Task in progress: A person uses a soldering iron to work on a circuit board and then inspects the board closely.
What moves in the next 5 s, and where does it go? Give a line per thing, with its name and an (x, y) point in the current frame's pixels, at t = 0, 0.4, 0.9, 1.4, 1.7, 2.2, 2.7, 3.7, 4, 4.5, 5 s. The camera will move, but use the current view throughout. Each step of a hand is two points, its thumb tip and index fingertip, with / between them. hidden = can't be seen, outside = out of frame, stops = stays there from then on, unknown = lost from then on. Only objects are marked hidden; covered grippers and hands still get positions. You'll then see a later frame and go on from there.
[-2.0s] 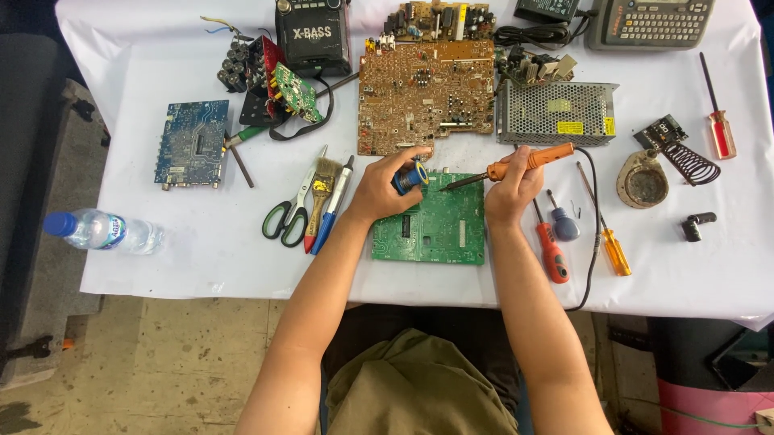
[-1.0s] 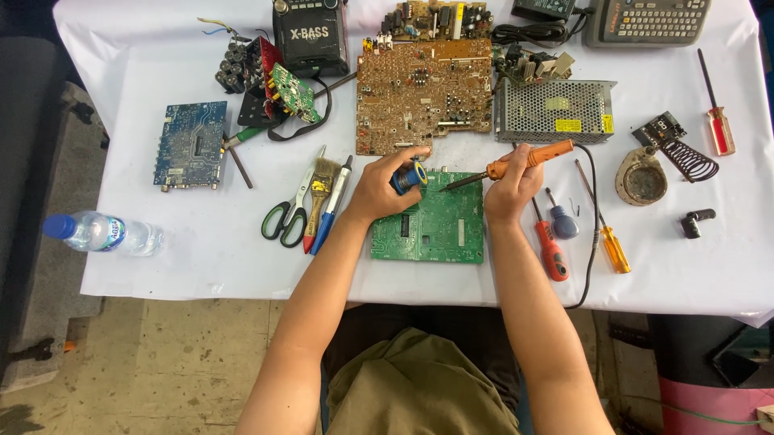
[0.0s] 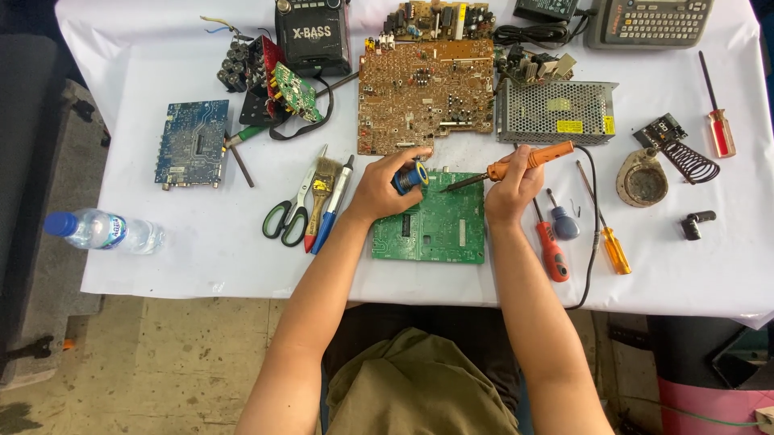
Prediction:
left hand: (419, 191)/(430, 149) (419, 190)/(428, 149) (411, 185)/(424, 147) stops

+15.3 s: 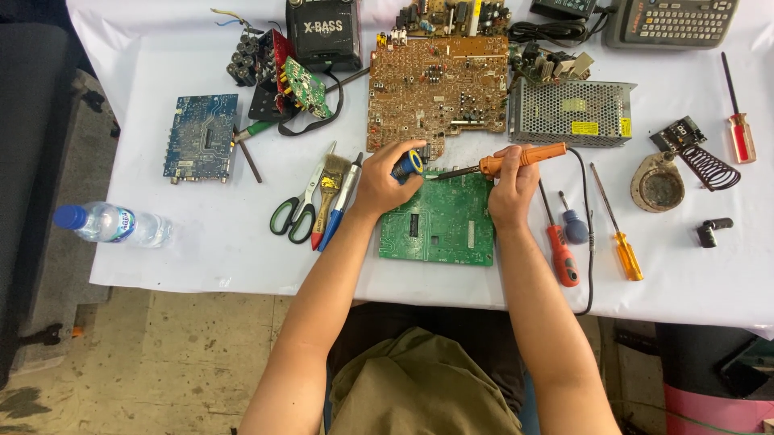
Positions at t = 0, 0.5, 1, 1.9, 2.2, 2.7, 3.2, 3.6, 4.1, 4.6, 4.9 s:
orange soldering iron: (504, 161) (503, 160) (503, 161) (502, 161) (502, 161) (502, 161) (504, 162) (504, 160) (527, 168) outside outside
blue and yellow solder spool: (408, 164) (406, 164) (407, 164) (405, 163) (406, 164) (406, 164) (406, 164) (399, 158) (345, 127) (337, 141) (337, 141)
left hand: (416, 175)/(428, 144) (414, 174)/(426, 143) (415, 175)/(428, 145) (414, 173)/(426, 142) (413, 172)/(426, 142) (413, 174)/(426, 142) (412, 174)/(425, 141) (408, 164)/(412, 126) (363, 127)/(346, 111) (365, 186)/(354, 161) (430, 298)/(431, 272)
right hand: (521, 149)/(497, 159) (521, 149)/(497, 159) (519, 149)/(496, 159) (519, 150)/(497, 159) (518, 151)/(495, 161) (518, 151)/(497, 161) (520, 149)/(497, 160) (521, 148)/(499, 158) (548, 156)/(520, 161) outside outside

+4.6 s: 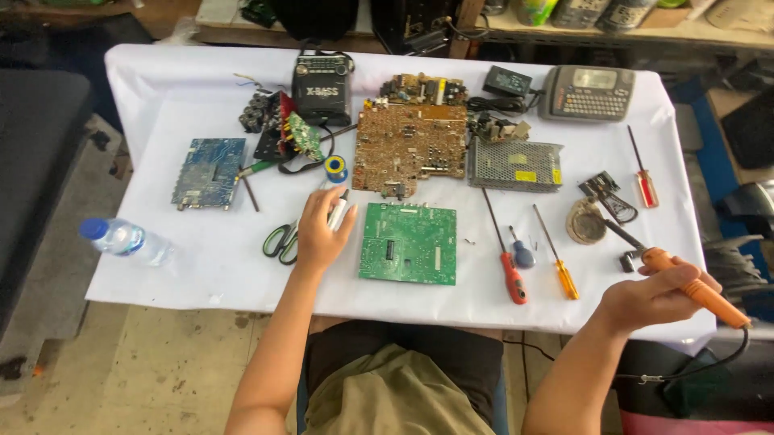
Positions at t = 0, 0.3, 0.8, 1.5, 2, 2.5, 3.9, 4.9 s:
orange soldering iron: (672, 271) (672, 262) (632, 235) (630, 231) stops
left hand: (353, 208)/(344, 188) (399, 287)/(400, 265) (378, 379)/(466, 377) (433, 384)/(493, 373) (390, 361)/(431, 345) (402, 342)/(427, 324) (342, 255)/(334, 237) (339, 249)/(344, 237)
right hand: (696, 271)/(679, 269) (680, 254)/(671, 258) (631, 229)/(628, 231) (632, 230)/(631, 229) (638, 234)/(636, 232) (630, 235)/(632, 235) (495, 271)/(514, 260) (507, 265)/(521, 255)

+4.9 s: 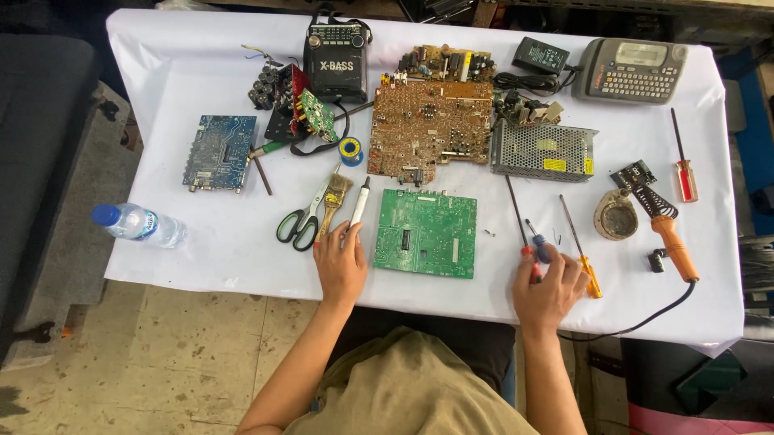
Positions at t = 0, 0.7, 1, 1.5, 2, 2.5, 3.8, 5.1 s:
flat green circuit board: (426, 233) (432, 237) (438, 223) (437, 212) stops
left hand: (355, 237)/(360, 224) (408, 254)/(380, 226) (416, 238)/(392, 216) (407, 217)/(388, 207) (404, 217)/(396, 208) (408, 221)/(395, 208) (404, 217)/(395, 213) (410, 220)/(396, 213)
right hand: (532, 257)/(547, 248) (461, 266)/(508, 229) (462, 253)/(504, 208) (470, 227)/(501, 205) (478, 228)/(503, 211) stops

